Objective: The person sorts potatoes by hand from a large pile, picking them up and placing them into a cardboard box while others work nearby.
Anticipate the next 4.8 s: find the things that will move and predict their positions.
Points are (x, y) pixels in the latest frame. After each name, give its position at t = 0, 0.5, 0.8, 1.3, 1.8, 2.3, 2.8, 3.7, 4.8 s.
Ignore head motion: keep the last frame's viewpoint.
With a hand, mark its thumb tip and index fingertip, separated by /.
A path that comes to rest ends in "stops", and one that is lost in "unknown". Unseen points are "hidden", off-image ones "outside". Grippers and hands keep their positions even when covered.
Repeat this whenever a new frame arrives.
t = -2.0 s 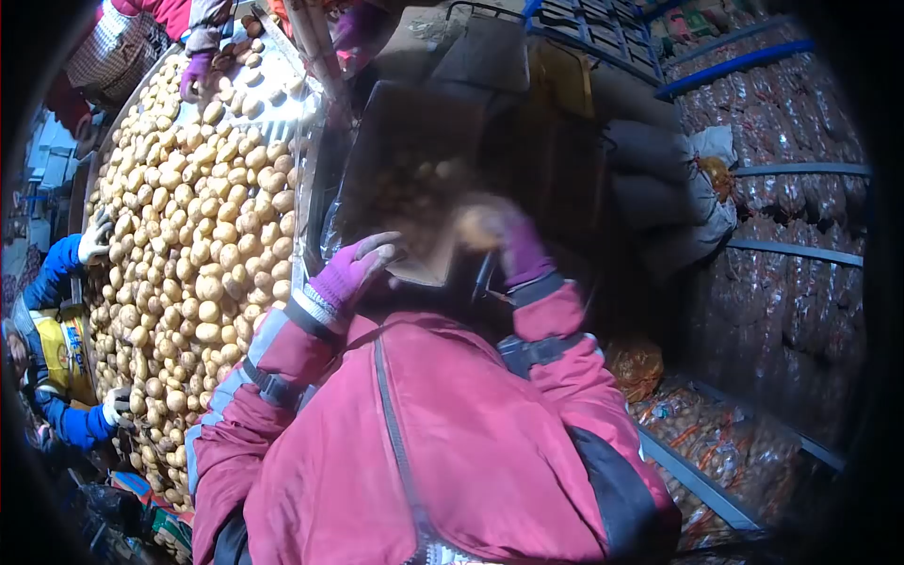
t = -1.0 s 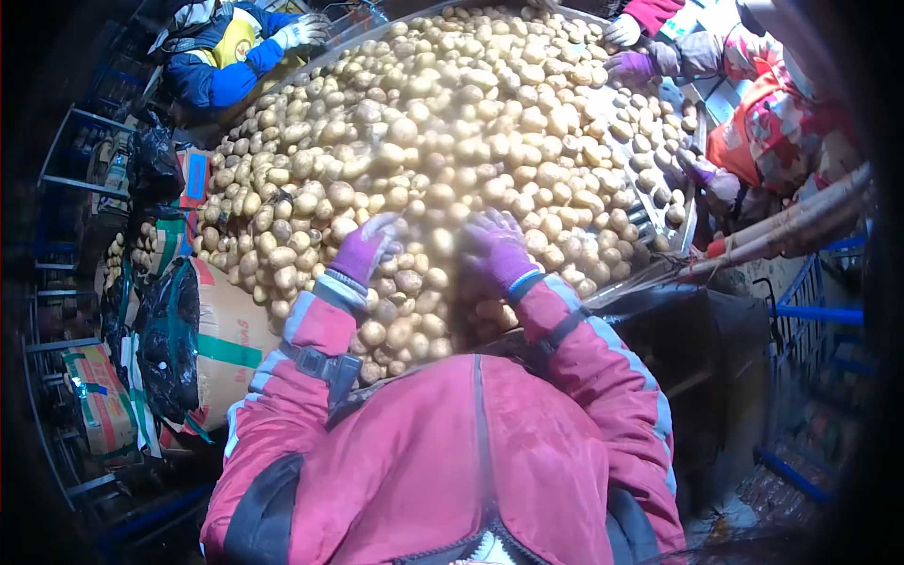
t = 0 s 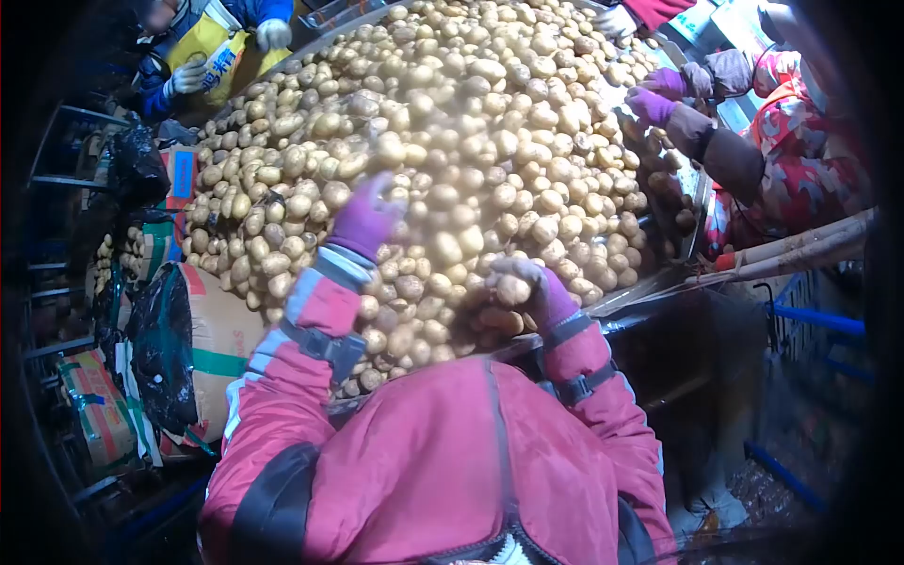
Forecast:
yellow potato: (511, 290) (510, 311) (517, 318) (505, 318) (506, 321) (507, 321) (503, 321) (508, 344) (517, 343)
left hand: (403, 204)/(392, 174) (486, 170)/(470, 131) (379, 161)/(368, 137) (401, 207)/(394, 177) (353, 161)/(339, 140) (360, 134)/(354, 119) (402, 169)/(394, 141) (428, 266)/(421, 236) (488, 320)/(491, 293)
right hand: (515, 263)/(493, 266) (509, 281)/(492, 277) (515, 289)/(498, 282) (497, 292)/(483, 284) (500, 290)/(484, 290) (502, 295)/(486, 292) (497, 295)/(484, 290) (519, 299)/(486, 301) (529, 295)/(500, 297)

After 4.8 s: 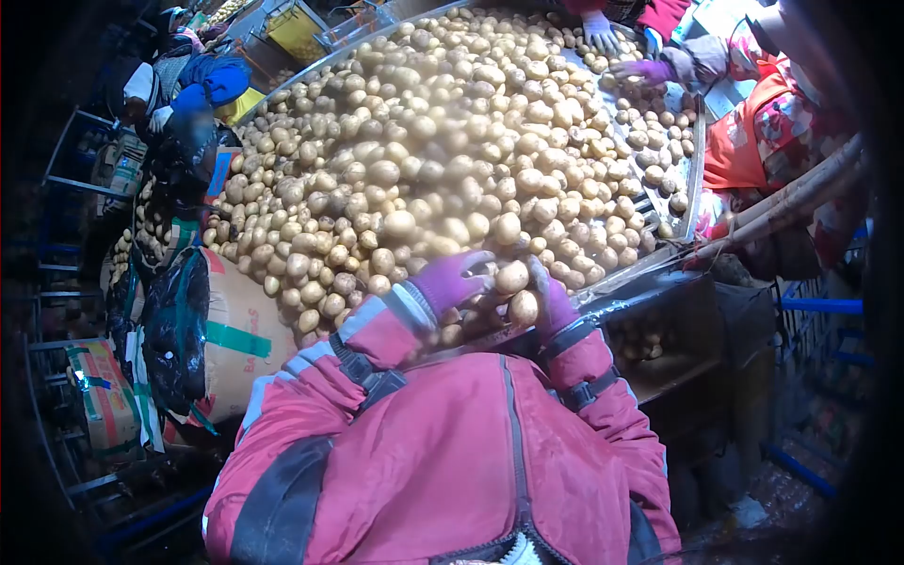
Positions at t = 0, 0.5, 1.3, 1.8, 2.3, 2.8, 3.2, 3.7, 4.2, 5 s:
yellow potato: (523, 307) (557, 305) (676, 438) (704, 472) hidden hidden hidden hidden hidden hidden
left hand: (494, 280)/(496, 260) (474, 286)/(475, 263) (539, 295)/(539, 286) (526, 291)/(542, 284) (525, 314)/(537, 304) (339, 255)/(334, 240) (291, 247)/(279, 234) (301, 216)/(291, 202) (324, 187)/(313, 170) (398, 194)/(384, 160)
right hand: (531, 258)/(504, 264) (577, 265)/(545, 259) (700, 429)/(694, 417) (730, 463)/(730, 454) (621, 300)/(627, 281) (480, 224)/(471, 218) (440, 132)/(442, 122) (437, 231)/(429, 226) (446, 258)/(441, 257) (453, 262)/(445, 261)

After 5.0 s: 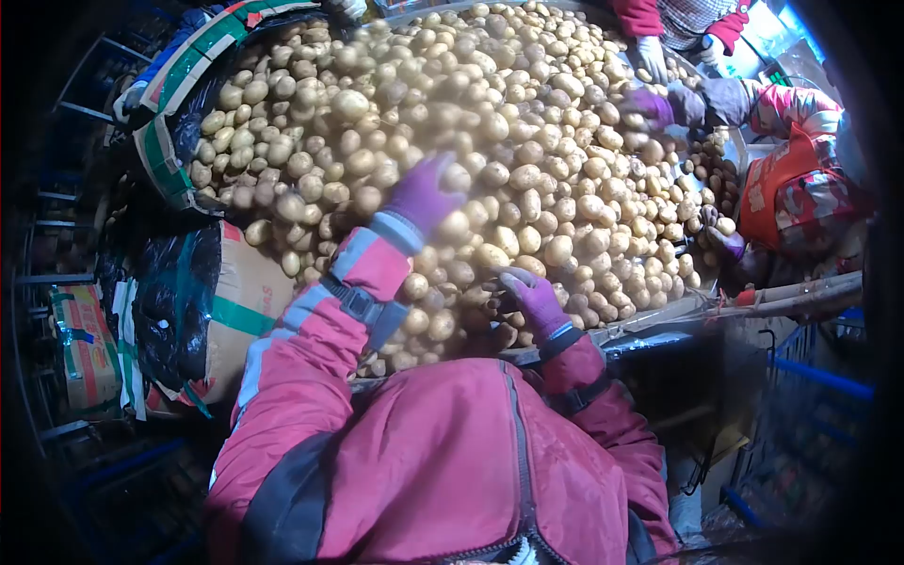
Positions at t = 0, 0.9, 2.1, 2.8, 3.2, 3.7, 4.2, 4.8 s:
yellow potato: (455, 178) (526, 308) (577, 374) (632, 440) (667, 513) hidden hidden hidden
yellow potato: hidden hidden hidden (645, 415) (683, 504) hidden hidden hidden
yellow potato: hidden hidden hidden hidden hidden hidden (545, 233) (583, 327)
left hand: (462, 194)/(453, 152) (342, 294)/(343, 275) (497, 325)/(496, 290) (594, 385)/(609, 357) (579, 354)/(588, 335) (547, 359)/(554, 340) (447, 267)/(445, 236) (504, 225)/(501, 189)
right hand: (505, 278)/(493, 273) (518, 303)/(506, 288) (573, 358)/(569, 338) (648, 424)/(640, 411) (687, 508)/(687, 497) (654, 352)/(649, 334) (542, 238)/(548, 220) (570, 325)/(582, 290)

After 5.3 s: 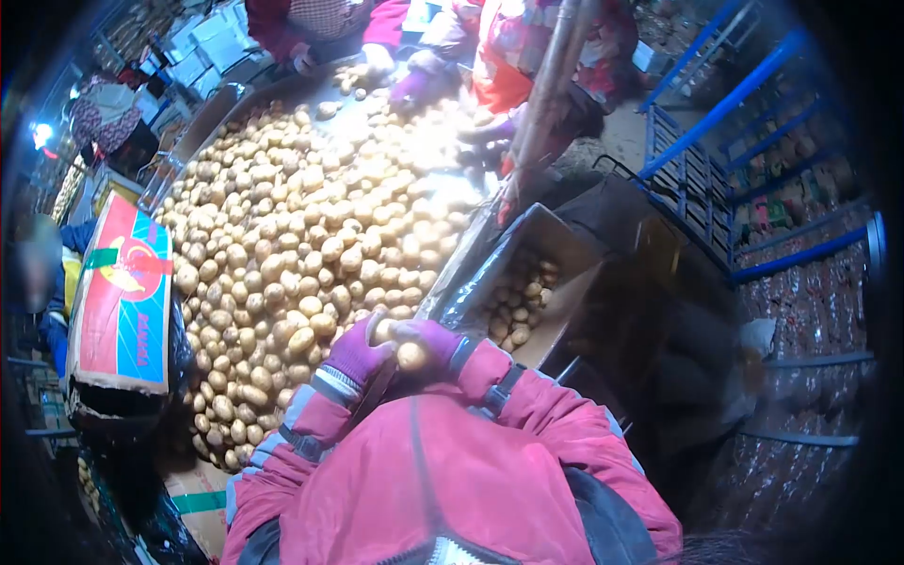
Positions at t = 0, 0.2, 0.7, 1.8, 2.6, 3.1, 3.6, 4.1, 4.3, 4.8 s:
yellow potato: (411, 356) (392, 342) (437, 340) (620, 395) (573, 331) hidden hidden hidden hidden hidden
yellow potato: (384, 331) (370, 313) (414, 316) (629, 370) hidden hidden hidden hidden hidden hidden
yellow potato: hidden hidden hidden hidden hidden hidden hidden (324, 259) (281, 311) (253, 330)
left hand: (393, 347)/(382, 309) (373, 330)/(363, 294) (403, 336)/(398, 301) (421, 322)/(419, 293) (424, 322)/(423, 292) (429, 315)/(424, 290) (301, 291)/(299, 276) (333, 265)/(334, 243) (273, 304)/(289, 294) (249, 318)/(266, 312)
right hand: (392, 343)/(382, 333) (373, 308)/(365, 318) (427, 303)/(406, 313) (641, 375)/(627, 365) (595, 328)/(580, 322) (560, 274)/(552, 263) (347, 260)/(343, 243) (352, 227)/(352, 207) (292, 273)/(288, 260) (333, 205)/(339, 200)

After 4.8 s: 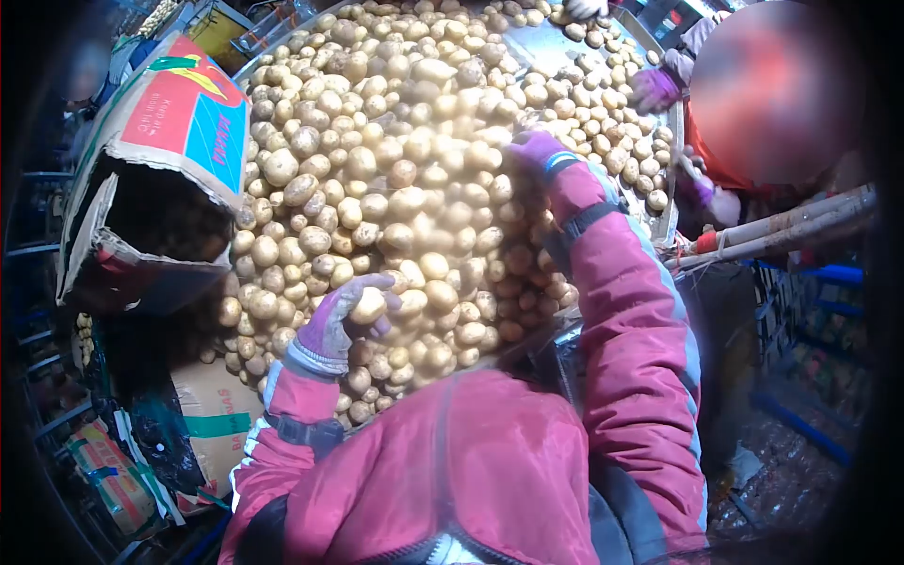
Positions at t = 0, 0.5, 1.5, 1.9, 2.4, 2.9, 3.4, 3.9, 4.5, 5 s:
yellow potato: (367, 304) (420, 254) hidden hidden hidden hidden hidden hidden hidden hidden
yellow potato: (520, 141) (505, 200) hidden hidden hidden hidden hidden hidden hidden hidden
yellow potato: hidden hidden (410, 201) (343, 239) (412, 289) (487, 312) (487, 326) (577, 408) hidden hidden
yellow potato: hidden hidden hidden hidden hidden hidden (458, 328) (555, 391) hidden hidden
left hand: (369, 291)/(390, 281) (405, 237)/(429, 227) (420, 215)/(414, 184) (323, 219)/(355, 206) (404, 314)/(397, 278) (419, 288)/(421, 277) (463, 316)/(462, 279) (520, 351)/(527, 331) (481, 362)/(478, 349) (421, 287)/(422, 265)
right hand: (506, 152)/(511, 147) (495, 224)/(482, 185) (631, 357)/(627, 332) (432, 324)/(423, 306) (425, 278)/(412, 265) (488, 311)/(483, 290) (493, 309)/(470, 296) (583, 385)/(556, 363) (579, 301)/(580, 273) (598, 227)/(598, 212)

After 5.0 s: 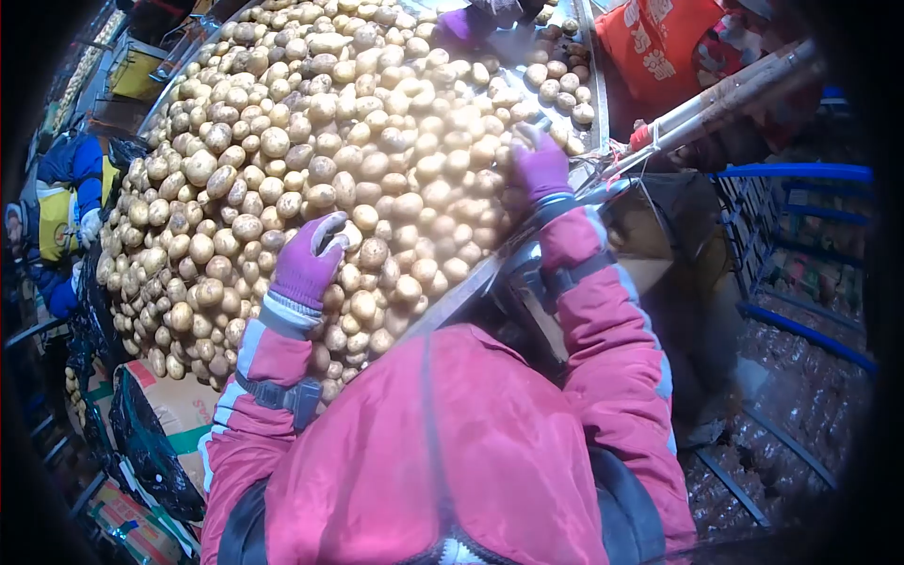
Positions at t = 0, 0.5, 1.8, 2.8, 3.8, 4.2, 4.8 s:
yellow potato: hidden hidden (263, 303) (601, 262) hidden hidden hidden
left hand: (343, 239)/(340, 218) (420, 221)/(422, 191) (244, 284)/(269, 268) (412, 289)/(414, 263) (233, 278)/(208, 260) (288, 225)/(290, 213) (177, 252)/(161, 237)
right hand: (516, 143)/(515, 130) (445, 139)/(450, 127) (239, 189)/(231, 185) (617, 266)/(610, 244) (264, 247)/(248, 233) (192, 189)/(185, 182) (236, 201)/(230, 186)

